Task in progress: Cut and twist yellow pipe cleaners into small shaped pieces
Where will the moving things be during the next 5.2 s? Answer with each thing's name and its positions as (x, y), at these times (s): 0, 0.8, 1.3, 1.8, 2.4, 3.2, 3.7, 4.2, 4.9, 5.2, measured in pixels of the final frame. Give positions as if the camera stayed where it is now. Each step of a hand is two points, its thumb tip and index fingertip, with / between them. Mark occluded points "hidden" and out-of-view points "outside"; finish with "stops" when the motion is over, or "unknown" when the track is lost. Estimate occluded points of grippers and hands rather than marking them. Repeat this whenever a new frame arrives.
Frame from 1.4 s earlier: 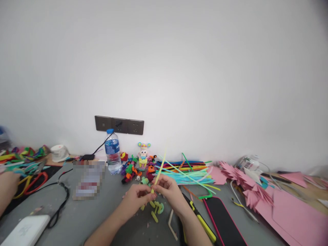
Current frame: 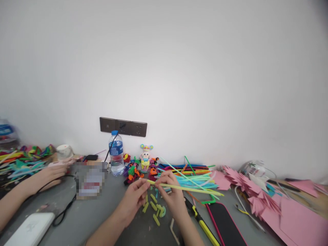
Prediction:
yellow pipe cleaner: (182, 189) (176, 196) (169, 179) (164, 178) (168, 177) (169, 199) (170, 178) (159, 180) (162, 179) (164, 186)
left hand: (151, 183)/(150, 188) (147, 182)/(146, 182) (157, 200)/(154, 202) (156, 198)/(155, 201) (156, 191)/(154, 196) (151, 184)/(149, 183) (153, 187)/(150, 189) (160, 197)/(157, 198) (156, 188)/(156, 193) (157, 189)/(156, 194)
right hand: (157, 184)/(156, 187) (153, 189)/(151, 192) (156, 194)/(155, 195) (154, 192)/(154, 193) (155, 186)/(155, 190) (153, 190)/(151, 191) (164, 182)/(161, 184) (158, 186)/(156, 187) (163, 181)/(162, 185) (166, 177)/(165, 182)

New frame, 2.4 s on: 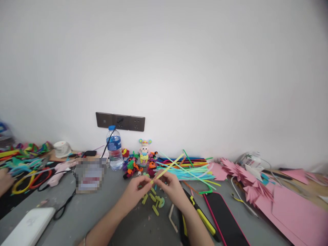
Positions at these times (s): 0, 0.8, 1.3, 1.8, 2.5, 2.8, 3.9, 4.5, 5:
yellow pipe cleaner: (166, 170) (168, 190) (168, 171) (157, 173) (161, 172) (162, 178) (166, 180) (170, 181) (171, 176)
left hand: (155, 184)/(153, 189) (149, 177)/(147, 176) (152, 180)/(148, 182) (158, 189)/(156, 190) (155, 181)/(155, 186) (156, 181)/(155, 186) (158, 187)/(153, 188) (160, 198)/(157, 195) (153, 181)/(150, 182)
right hand: (153, 179)/(154, 183) (152, 182)/(149, 184) (162, 175)/(160, 177) (157, 179)/(154, 180) (161, 173)/(160, 177) (164, 170)/(164, 174) (172, 166)/(172, 170) (174, 166)/(175, 168) (183, 163)/(182, 166)

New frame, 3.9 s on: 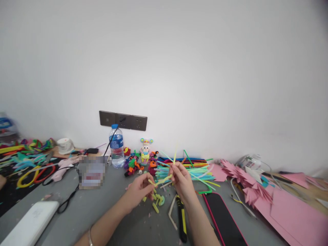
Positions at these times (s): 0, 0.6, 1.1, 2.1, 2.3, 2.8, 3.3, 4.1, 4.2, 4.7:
yellow pipe cleaner: (167, 178) (170, 180) (172, 174) (172, 186) (174, 187) (177, 193) (157, 192) (152, 194) (151, 200) (151, 204)
left hand: (159, 184)/(154, 186) (160, 196)/(158, 193) (155, 179)/(151, 180) (153, 178)/(149, 179) (155, 181)/(151, 183) (158, 191)/(154, 192) (143, 167)/(138, 166) (137, 164)/(133, 162) (140, 165)/(136, 163) (149, 173)/(148, 168)
right hand: (173, 165)/(173, 169) (175, 165)/(176, 167) (184, 162)/(183, 165) (181, 162)/(178, 169) (181, 162)/(178, 169) (180, 162)/(177, 169) (161, 174)/(160, 182) (158, 176)/(157, 181) (155, 179)/(153, 183) (152, 184)/(151, 185)

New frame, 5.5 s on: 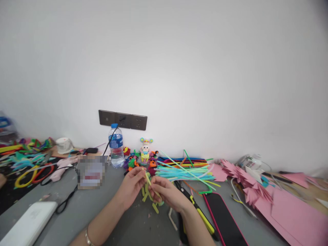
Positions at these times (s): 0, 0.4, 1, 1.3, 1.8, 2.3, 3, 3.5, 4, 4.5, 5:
yellow pipe cleaner: (150, 193) (147, 176) (165, 174) (168, 185) (166, 187) (153, 212) (150, 176) (154, 179) (154, 177) (158, 184) (158, 184)
black and yellow cutters: (193, 204) (193, 204) (193, 204) (193, 204) (193, 204) (193, 204) (193, 204) (185, 208) (211, 241) (173, 245) (174, 227)
left hand: (145, 171)/(143, 170) (137, 163)/(134, 165) (153, 180)/(147, 184) (160, 197)/(152, 198) (160, 205)/(152, 204) (158, 204)/(165, 210) (153, 179)/(148, 189) (156, 182)/(151, 193) (156, 181)/(150, 192) (158, 188)/(151, 198) (158, 188)/(151, 199)
right hand: (151, 184)/(152, 189) (162, 174)/(159, 182) (179, 168)/(175, 162) (179, 164)/(178, 167) (175, 165)/(177, 166) (155, 182)/(160, 182) (186, 194)/(186, 186) (193, 219)/(192, 190) outside/(201, 221) (179, 244)/(158, 227) (171, 223)/(160, 216)

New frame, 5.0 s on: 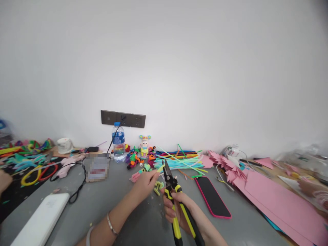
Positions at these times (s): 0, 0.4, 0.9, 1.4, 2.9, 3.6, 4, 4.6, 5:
yellow pipe cleaner: (159, 171) (156, 168) (150, 170) (148, 169) (160, 166) (162, 162) (161, 162) (161, 162) (163, 164)
black and yellow cutters: (175, 194) (189, 188) (179, 187) (188, 189) stops
short yellow pipe cleaner piece: hidden hidden (148, 180) (146, 183) (146, 173) (126, 185) stops
left hand: (159, 173)/(154, 183) (158, 170)/(152, 180) (154, 169)/(156, 170) (152, 168)/(155, 170) (154, 171)/(155, 174) (159, 172)/(157, 178) (161, 173)/(157, 172) (158, 168)/(152, 174) (157, 165)/(152, 171)
right hand: (172, 194)/(163, 192) (184, 185)/(176, 185) (181, 183)/(183, 177) (148, 167)/(148, 168) (163, 157)/(163, 161) (164, 158)/(160, 160) (162, 159)/(159, 162) (158, 162)/(156, 162) (156, 164)/(158, 165)

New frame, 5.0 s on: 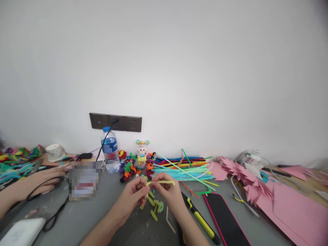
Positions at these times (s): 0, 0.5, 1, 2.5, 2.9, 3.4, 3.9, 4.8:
yellow pipe cleaner: (160, 182) (159, 185) (154, 193) (153, 180) (153, 184) stops
left hand: (152, 185)/(146, 191) (148, 181)/(144, 190) (144, 179)/(142, 186) (150, 186)/(146, 189) (153, 198)/(149, 196) (153, 196)/(147, 198) (150, 191)/(146, 192) (142, 178)/(141, 178)
right hand: (151, 183)/(154, 183) (149, 184)/(152, 187) (146, 189)/(147, 192) (150, 183)/(151, 184) (149, 189)/(150, 195) (150, 186)/(149, 190) (152, 184)/(150, 186) (154, 183)/(153, 189)

